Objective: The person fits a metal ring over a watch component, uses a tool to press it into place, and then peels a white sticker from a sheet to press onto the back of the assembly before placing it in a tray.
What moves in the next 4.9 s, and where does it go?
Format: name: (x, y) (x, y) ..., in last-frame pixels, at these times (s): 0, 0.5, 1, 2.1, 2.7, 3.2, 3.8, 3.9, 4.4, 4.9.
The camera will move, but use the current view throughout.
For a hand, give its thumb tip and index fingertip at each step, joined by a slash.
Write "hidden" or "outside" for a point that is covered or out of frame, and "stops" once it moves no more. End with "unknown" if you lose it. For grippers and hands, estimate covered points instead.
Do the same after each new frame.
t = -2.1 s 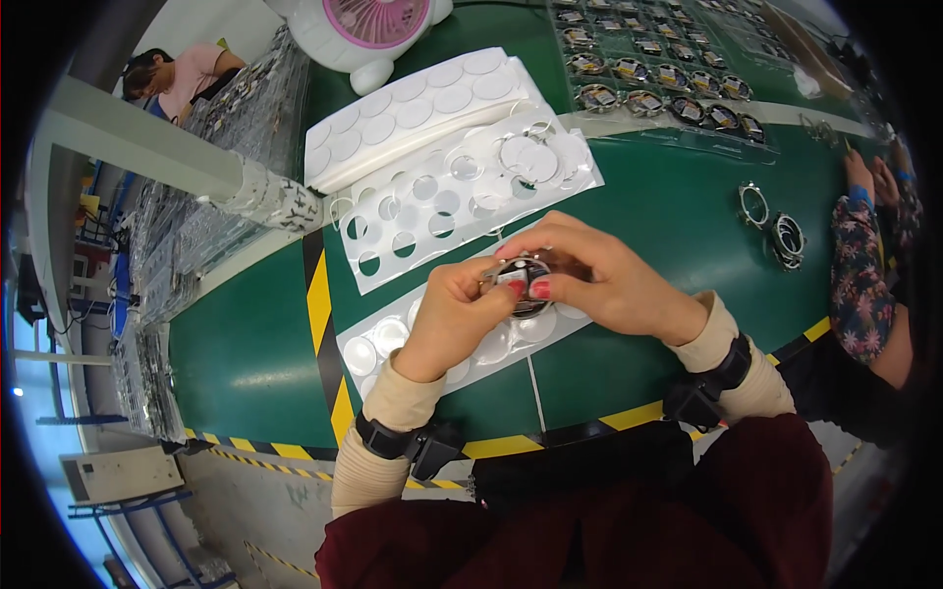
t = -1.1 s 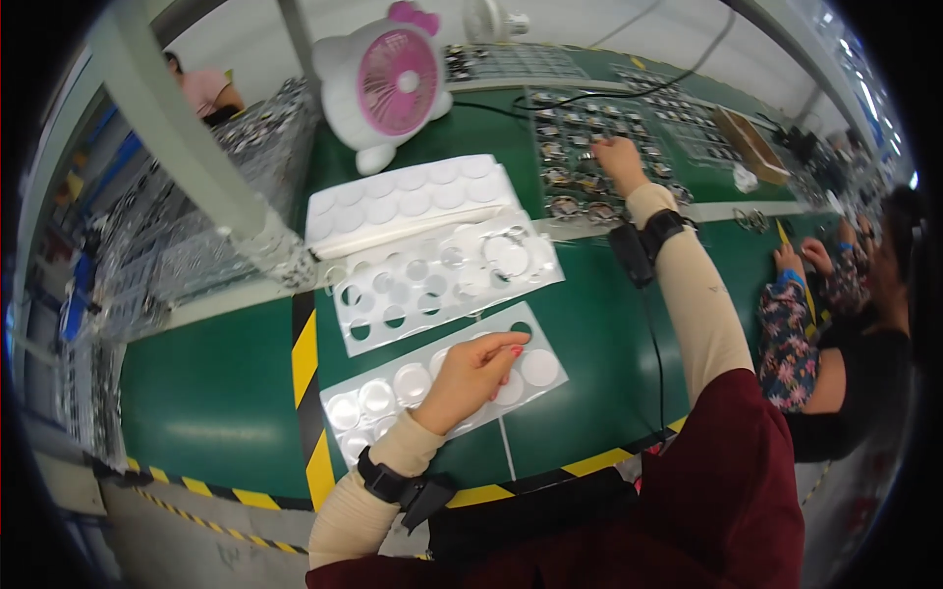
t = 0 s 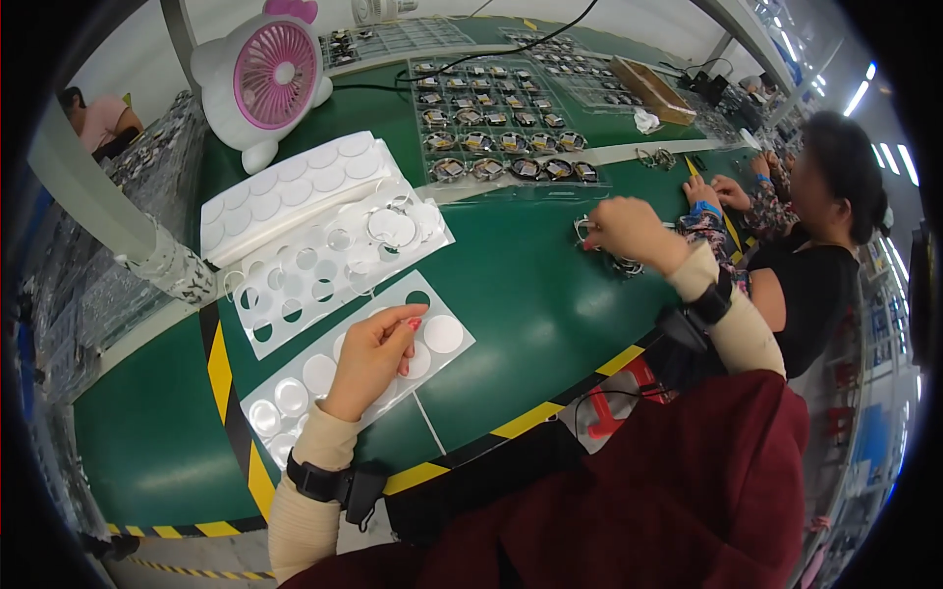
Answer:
silver watch case ring: (601, 240) (458, 265) (381, 298) (391, 302) (368, 289) (370, 287) (349, 283) (336, 278) stops
metal tweezers with yellow band: hidden hidden hidden (401, 266) (400, 289) (399, 310) (390, 268) (403, 246) (451, 171) (479, 131)
left hand: (411, 325)/(425, 314) (411, 305)/(421, 270) (338, 294)/(383, 274) (346, 295)/(395, 281) (328, 286)/(369, 257) (344, 289)/(369, 258) (319, 283)/(345, 255) (307, 278)/(335, 253) stops
right hand: (588, 240)/(595, 231) (489, 293)/(490, 285) (372, 295)/(364, 265) (381, 293)/(367, 284) (394, 276)/(370, 251) (385, 308)/(369, 297) (396, 261)/(391, 251) (409, 225)/(405, 216) (362, 210)/(368, 205) (481, 108)/(485, 107)

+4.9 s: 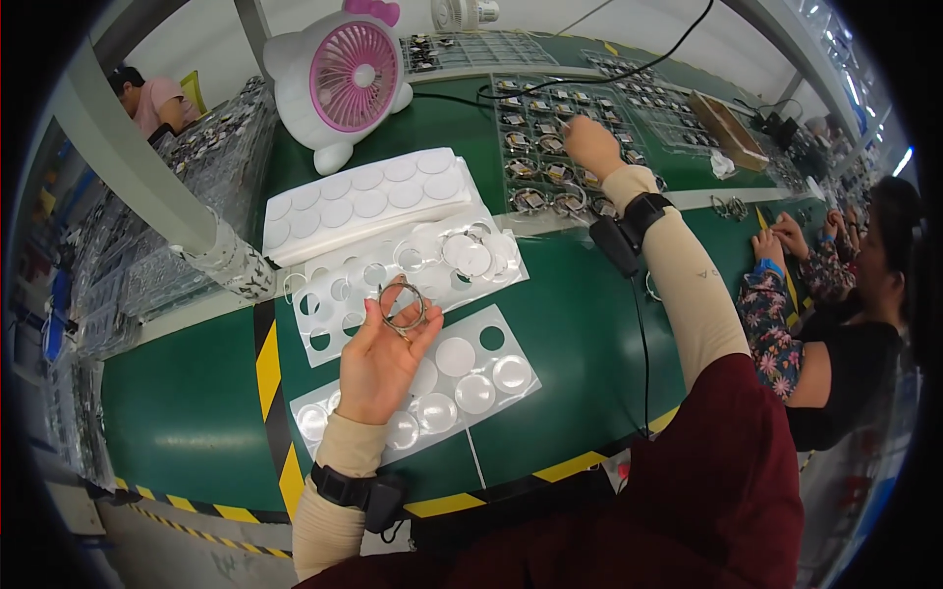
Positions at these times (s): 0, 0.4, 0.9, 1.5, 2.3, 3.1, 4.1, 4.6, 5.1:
silver watch case ring: (401, 306) (401, 310) (410, 309) (414, 316) (430, 323) (424, 321) (402, 301) (414, 308) (427, 301)
round black watch module: hidden (576, 145) (525, 172) (415, 366) (420, 369) (416, 364) (407, 343) (418, 350) (430, 363)
metal tweezers with yellow band: (558, 161) (573, 139) (578, 234) (625, 261) (673, 291) (444, 194) (448, 281) (451, 328) (463, 316)
left hand: (366, 300)/(402, 281) (367, 302)/(402, 286) (375, 302)/(408, 282) (381, 311)/(420, 301) (392, 311)/(431, 301) (389, 310)/(426, 304) (361, 299)/(394, 277) (380, 303)/(412, 287) (404, 308)/(444, 308)
right hand: (563, 137)/(566, 137) (575, 149)/(582, 146) (531, 175)/(526, 165) (461, 341)/(445, 321) (679, 299)/(672, 284) (437, 227)/(437, 221) (445, 312)/(433, 291) (448, 317)/(432, 304) (440, 322)/(422, 277)

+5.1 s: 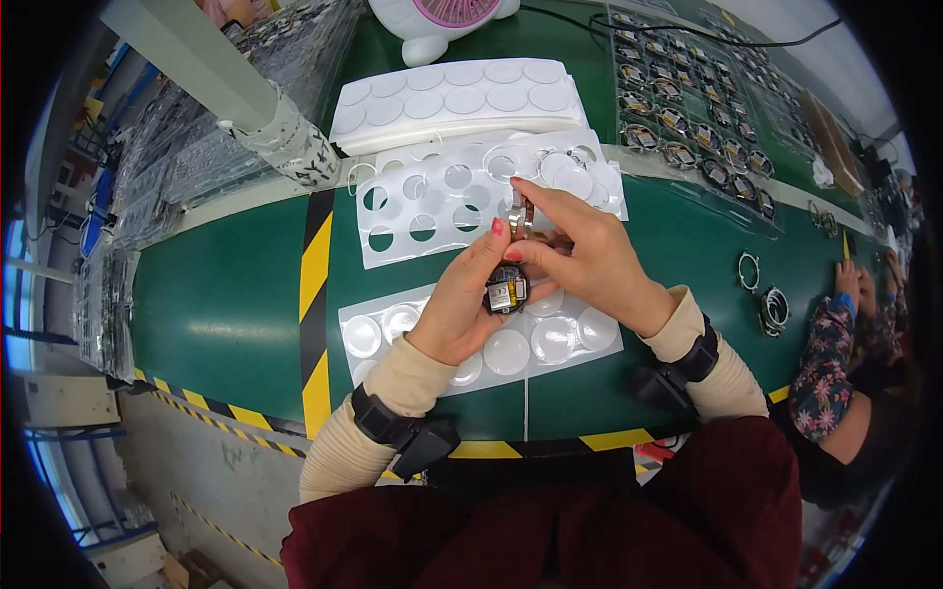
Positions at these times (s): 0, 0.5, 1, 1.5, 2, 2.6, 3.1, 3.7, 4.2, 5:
silver watch case ring: (519, 216) (525, 224) (553, 178) (547, 193) (512, 231) (509, 260) (508, 259) (508, 262) (502, 255) (500, 254)
round black watch module: (505, 289) (508, 295) (499, 272) (484, 234) (500, 240) (509, 260) (509, 259) (509, 262) (504, 255) (500, 254)
metal tweezers with yellow band: (557, 243) (554, 233) (582, 195) (566, 219) (549, 244) (530, 274) (538, 275) (539, 277) (551, 267) hidden
left hand: (491, 219)/(534, 230) (506, 225)/(539, 236) (501, 237)/(510, 210) (484, 229)/(483, 203) (484, 242)/(506, 216) (509, 254)/(512, 235) (505, 253)/(505, 238) (501, 254)/(502, 236) (498, 244)/(498, 233) (491, 235)/(512, 235)
right hand: (529, 244)/(519, 188) (536, 243)/(518, 181) (545, 217)/(549, 150) (545, 231)/(542, 156) (534, 268)/(522, 195) (528, 292)/(515, 227) (529, 295)/(512, 224) (522, 298)/(505, 226) (515, 294)/(504, 219) (516, 282)/(509, 224)

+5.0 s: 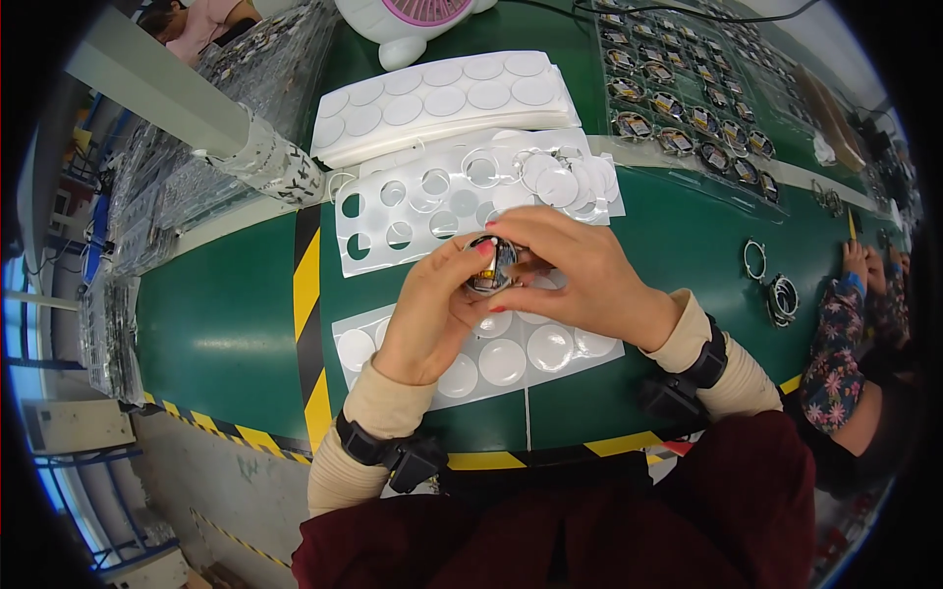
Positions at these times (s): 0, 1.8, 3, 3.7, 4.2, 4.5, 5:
silver watch case ring: (489, 264) (514, 261) (507, 236) (499, 231) (496, 235) (511, 248) (488, 250)
round black watch module: (489, 264) (514, 261) (508, 236) (501, 231) (496, 235) (511, 248) (488, 250)
metal tweezers with yellow band: hidden (565, 237) (558, 260) (557, 269) (555, 227) (574, 210) hidden
left hand: (479, 244)/(502, 241) (516, 280)/(504, 225) (503, 258)/(498, 214) (500, 260)/(485, 200) (488, 252)/(489, 208) (507, 262)/(504, 211) (499, 252)/(493, 201)
right hand: (508, 291)/(495, 232) (523, 267)/(513, 246) (530, 222)/(512, 223) (524, 227)/(517, 243) (517, 229)/(520, 238) (532, 233)/(517, 225) (528, 262)/(514, 234)

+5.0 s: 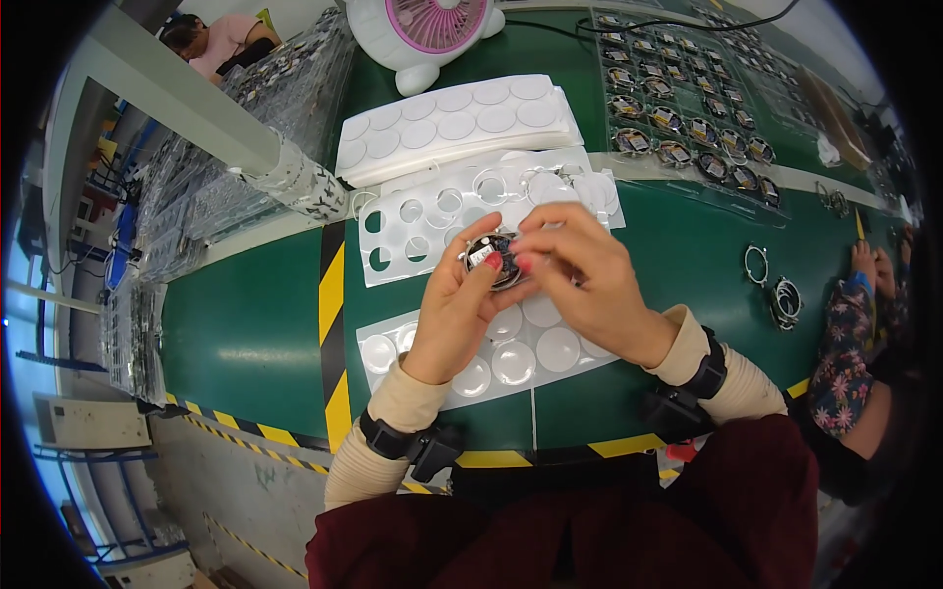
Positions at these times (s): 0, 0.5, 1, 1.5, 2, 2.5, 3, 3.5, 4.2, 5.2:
silver watch case ring: (494, 261) (506, 277) (496, 270) (498, 265) (542, 255) (706, 98) (691, 97) stops
round black watch module: (494, 261) (506, 277) (496, 270) (498, 265) (542, 255) (706, 98) (691, 97) stops
round black watch module: hidden hidden hidden hidden hidden hidden hidden (732, 96) (611, 338) (511, 275)
silver watch case ring: (756, 264) (756, 264) (756, 264) (756, 264) (756, 264) (756, 264) (756, 264) (756, 264) (756, 264) (527, 236)
left hand: (503, 261)/(498, 216) (516, 284)/(501, 223) (506, 273)/(486, 214) (504, 269)/(485, 214) (510, 270)/(494, 219) (527, 291)/(530, 246) (528, 291)/(542, 257) (536, 289)/(551, 259) (603, 284)/(648, 308) (501, 242)/(526, 213)
right hand: (528, 270)/(515, 244) (532, 268)/(506, 250) (528, 267)/(515, 233) (523, 264)/(516, 230) (546, 229)/(536, 201) (701, 91)/(702, 92) (709, 104)/(712, 101) (721, 94)/(730, 99) (721, 284)/(728, 264) (546, 264)/(537, 255)

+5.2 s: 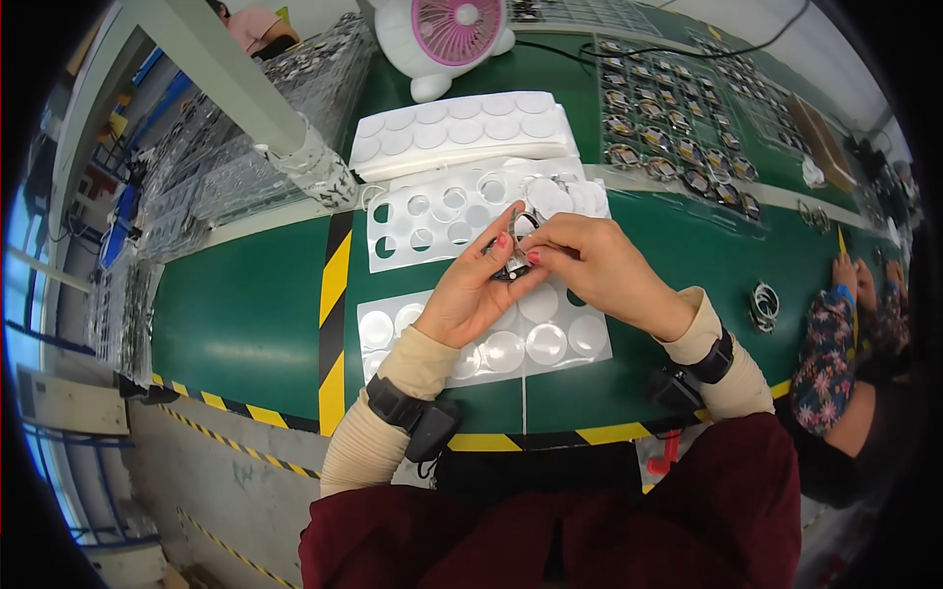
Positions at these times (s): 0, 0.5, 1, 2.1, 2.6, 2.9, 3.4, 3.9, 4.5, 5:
round black watch module: (510, 265) (513, 267) (495, 248) (473, 248) (469, 248) (470, 248) (470, 249) (468, 249) (470, 173) (468, 152)
silver watch case ring: (526, 230) (524, 232) (504, 220) (481, 220) (476, 219) (477, 218) (476, 219) (474, 221) (482, 168) (496, 142)
metal tweezers with yellow band: hidden (543, 251) (539, 210) (679, 137) (529, 143) (531, 151) (546, 142) (549, 142) (541, 127) (575, 106)
left hand: (503, 232)/(525, 211) (513, 237)/(529, 213) (481, 218)/(514, 215) (452, 209)/(496, 206) (452, 209)/(491, 204) (452, 210)/(492, 205) (454, 211)/(490, 205) (452, 211)/(488, 205) (505, 167)/(500, 161) (495, 152)/(493, 158)
right hand: (542, 253)/(535, 245) (542, 259)/(541, 252) (539, 217)/(537, 206) (695, 75)/(673, 71) (515, 168)/(517, 151) (521, 167)/(531, 159) (531, 153)/(540, 147) (533, 153)/(539, 155) (530, 136)/(526, 151) (542, 120)/(545, 125)

